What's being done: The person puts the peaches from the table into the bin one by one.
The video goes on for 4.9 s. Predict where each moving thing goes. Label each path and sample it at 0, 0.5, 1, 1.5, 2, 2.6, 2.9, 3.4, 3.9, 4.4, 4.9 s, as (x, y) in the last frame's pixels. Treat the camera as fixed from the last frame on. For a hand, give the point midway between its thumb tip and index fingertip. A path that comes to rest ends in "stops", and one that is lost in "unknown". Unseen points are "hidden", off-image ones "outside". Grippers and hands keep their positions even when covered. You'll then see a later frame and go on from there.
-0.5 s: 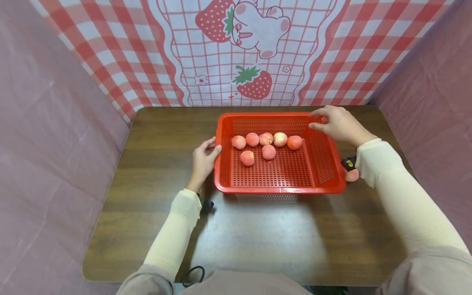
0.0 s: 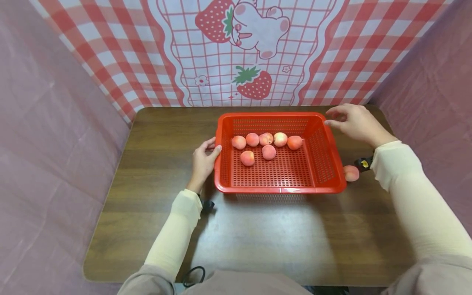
right hand: (328, 119) (339, 132) (349, 149) (357, 163) (353, 169) stops

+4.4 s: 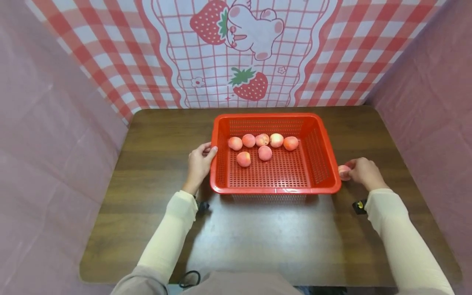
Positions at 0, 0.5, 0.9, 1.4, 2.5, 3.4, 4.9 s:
pink peach: (344, 173) (344, 172) (346, 170) (354, 160) (354, 141) (340, 128) (306, 130)
right hand: (348, 169) (348, 170) (348, 166) (358, 157) (360, 137) (344, 126) (308, 128)

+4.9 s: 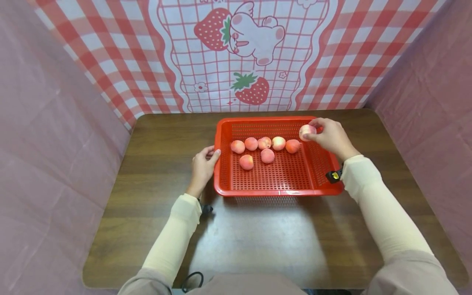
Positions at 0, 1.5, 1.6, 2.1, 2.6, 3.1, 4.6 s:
pink peach: (308, 133) (285, 155) stops
right hand: (310, 131) (287, 152) stops

